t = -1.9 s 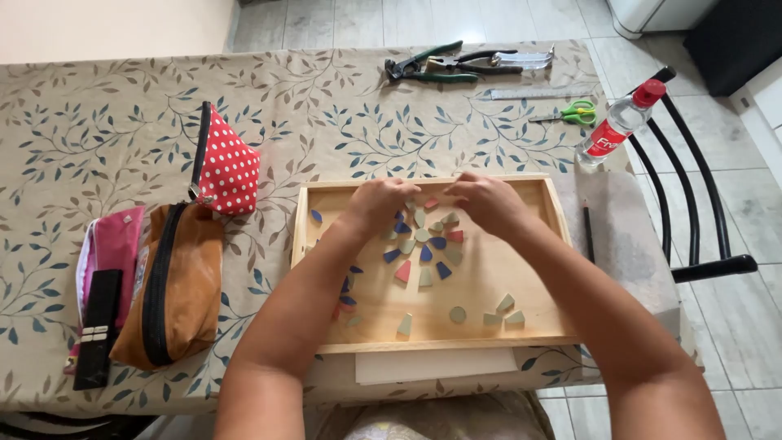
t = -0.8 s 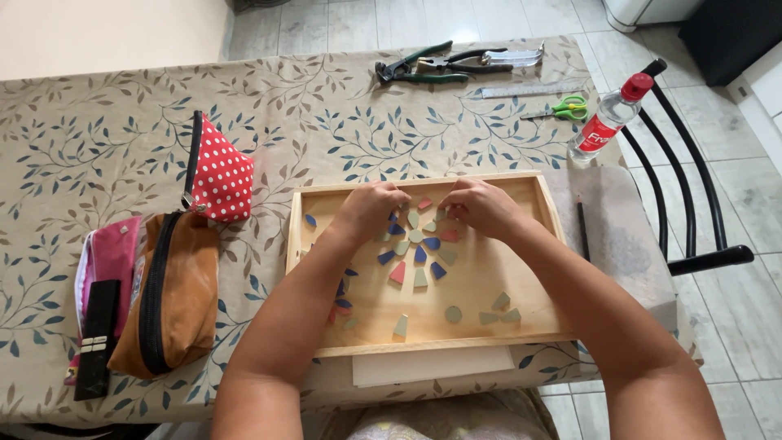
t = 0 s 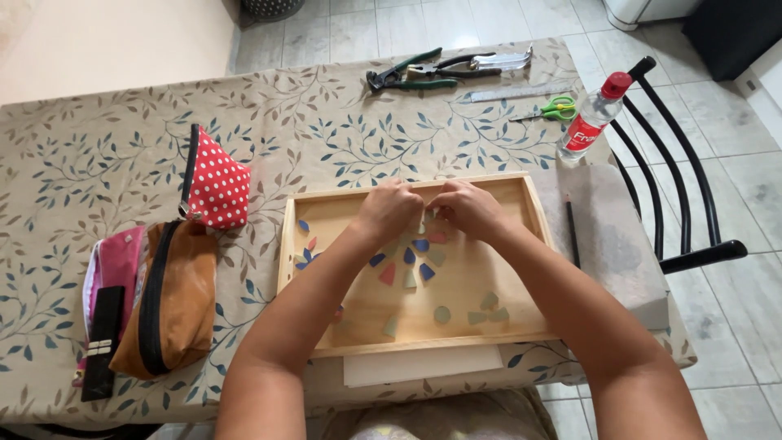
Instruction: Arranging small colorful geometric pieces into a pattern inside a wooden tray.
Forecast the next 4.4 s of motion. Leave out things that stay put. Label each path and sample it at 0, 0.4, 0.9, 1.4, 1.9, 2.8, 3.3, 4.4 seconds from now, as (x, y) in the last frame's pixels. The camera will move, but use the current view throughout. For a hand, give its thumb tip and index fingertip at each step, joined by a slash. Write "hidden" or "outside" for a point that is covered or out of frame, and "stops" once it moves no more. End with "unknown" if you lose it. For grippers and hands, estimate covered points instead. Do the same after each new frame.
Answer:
left hand: (417, 208)/(416, 210) (416, 207)/(412, 210) (384, 193)/(386, 193) (361, 224)/(358, 226) (383, 244)/(378, 248) (386, 250)/(384, 248) (394, 222)/(389, 219) (390, 209)/(389, 219)
right hand: (440, 213)/(432, 207) (440, 213)/(432, 208) (445, 214)/(439, 204) (442, 231)/(444, 227) (422, 246)/(423, 238) (420, 250)/(421, 238) (422, 234)/(422, 232) (405, 221)/(409, 220)

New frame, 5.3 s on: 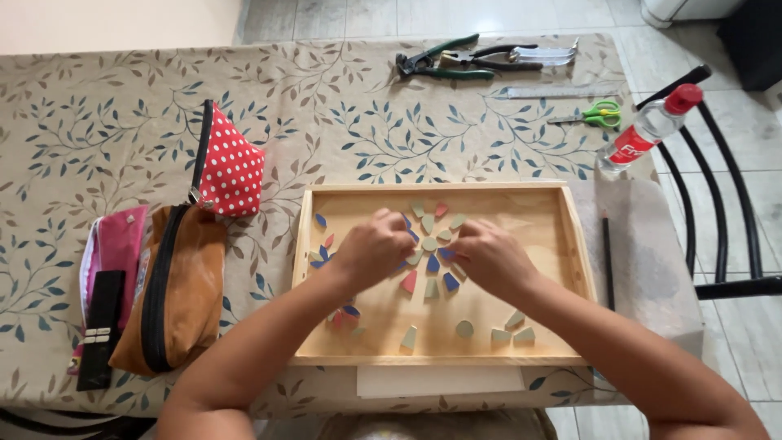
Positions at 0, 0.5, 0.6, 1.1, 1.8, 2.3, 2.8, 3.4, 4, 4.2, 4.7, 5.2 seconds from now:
left hand: (412, 249)/(403, 251) (411, 259)/(401, 258) (410, 257)/(403, 258) (412, 256)/(404, 257) (413, 244)/(412, 244) (427, 258)/(426, 260) (426, 269)/(433, 262) (428, 266)/(430, 263) (426, 263)/(430, 264) (429, 265)/(431, 263) (413, 262)/(405, 256) (411, 261)/(403, 256)
right hand: (446, 259)/(448, 253) (434, 270)/(440, 261) (435, 271)/(441, 262) (435, 272)/(440, 261) (448, 241)/(451, 238) (452, 240)/(453, 235) (453, 242)/(454, 232) (450, 243)/(451, 235) (482, 265)/(481, 257) (514, 306)/(511, 297) (464, 277)/(476, 277) (435, 262)/(448, 268)

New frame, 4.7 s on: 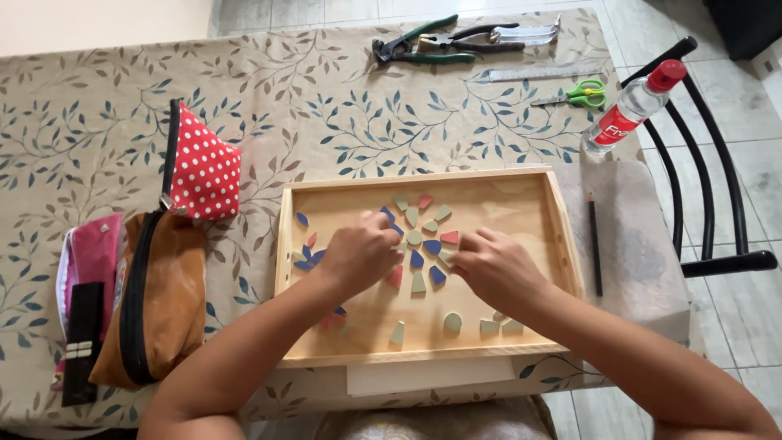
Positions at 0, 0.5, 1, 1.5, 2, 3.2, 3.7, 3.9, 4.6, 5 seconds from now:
blue teardrop tile: (431, 246) (431, 246) (431, 246) (431, 246) (431, 246) (437, 242) (433, 233) (415, 208) (424, 214) (422, 213)
pale green teardrop tile: (430, 226) (430, 226) (430, 226) (430, 226) (430, 226) hidden hidden (432, 226) (430, 245) (428, 248)
left hand: (399, 257)/(390, 251) (396, 255)/(387, 251) (416, 268)/(412, 261) (414, 259)/(412, 260) (407, 247)/(413, 256) (431, 249)/(425, 238) (432, 242)/(427, 227) (414, 217)/(411, 204) (425, 221)/(420, 210) (424, 218)/(418, 209)
right hand: (449, 270)/(461, 269) (420, 255)/(433, 260) (436, 250)/(443, 243) (434, 256)/(437, 240) (437, 251)/(437, 240) (463, 253)/(464, 239) (453, 235)/(454, 227) (435, 233)/(437, 226) (437, 249)/(436, 244) (435, 252)/(435, 246)

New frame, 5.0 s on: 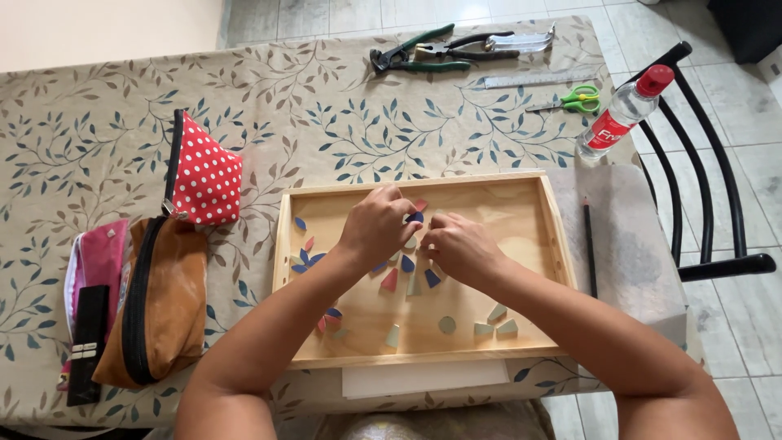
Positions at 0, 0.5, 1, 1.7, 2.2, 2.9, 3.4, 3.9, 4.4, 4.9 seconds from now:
blue teardrop tile: (415, 218) (424, 223) (428, 227) stops
left hand: (417, 223)/(412, 214) (424, 231)/(418, 219) (427, 237)/(418, 227) (344, 230)/(337, 223) (303, 247)/(295, 232) (294, 248)/(290, 242) (299, 247)/(296, 241) (299, 251)/(297, 244) (302, 253)/(299, 248) (305, 256)/(302, 249)
right hand: (429, 256)/(429, 250) (430, 259)/(435, 250) (455, 246)/(453, 233) (451, 249)/(452, 238) (447, 220)/(440, 207) (445, 214)/(437, 211) (422, 237)/(425, 226) (420, 240)/(422, 227) (423, 258)/(424, 244) (419, 256)/(426, 246)

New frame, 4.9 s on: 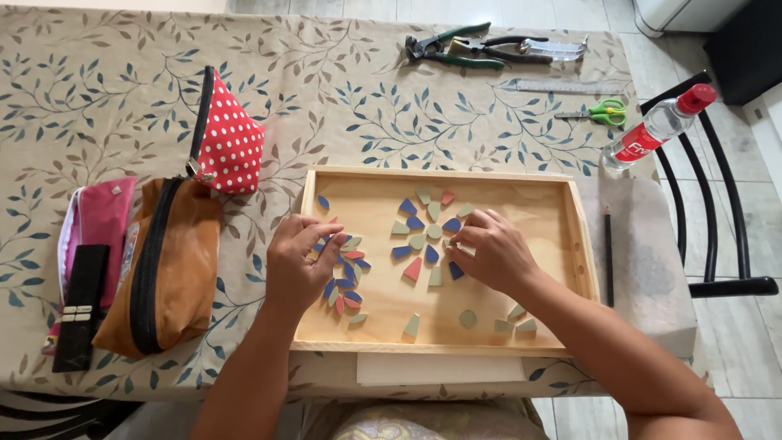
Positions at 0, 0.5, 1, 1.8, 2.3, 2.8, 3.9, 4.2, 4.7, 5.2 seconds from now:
left hand: (342, 234)/(340, 227) (343, 233)/(340, 226) (342, 231)/(340, 224) (353, 239)/(350, 231) (396, 231)/(400, 219) (393, 235)/(389, 229) (390, 195)/(396, 206) (387, 199)/(396, 193) (345, 241)/(340, 236) (350, 243)/(344, 238)
right hand: (448, 248)/(456, 239) (473, 263)/(473, 250) (473, 268)/(476, 253) (483, 266)/(486, 247) (497, 272)/(492, 251) stops

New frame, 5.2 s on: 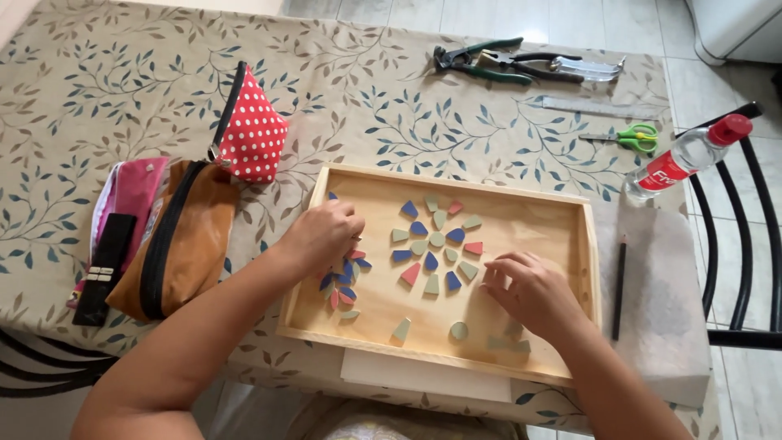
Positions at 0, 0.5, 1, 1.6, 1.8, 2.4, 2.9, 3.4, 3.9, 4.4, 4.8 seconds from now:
pale green leaf-shaped tile: (357, 240) (368, 218) (423, 194) (442, 189) (461, 194) hidden hidden hidden hidden hidden (452, 220)
left hand: (352, 243)/(346, 237) (365, 221)/(357, 218) (415, 195)/(423, 190) (438, 191)/(445, 187) (460, 193)/(469, 194) (464, 205)/(487, 209) (460, 210)/(493, 198) (456, 217)/(489, 201) (466, 211)/(492, 200) (437, 224)/(434, 225) (436, 218)/(442, 224)
right hand: (489, 287)/(489, 272) (487, 288)/(491, 272) (488, 290)/(492, 274) (488, 290)/(492, 275) (488, 289)/(493, 275) (491, 291)/(492, 273) (491, 291)/(492, 273) (492, 292)/(492, 273) (490, 291)/(491, 273) (491, 254)/(493, 247) (461, 222)/(461, 217)

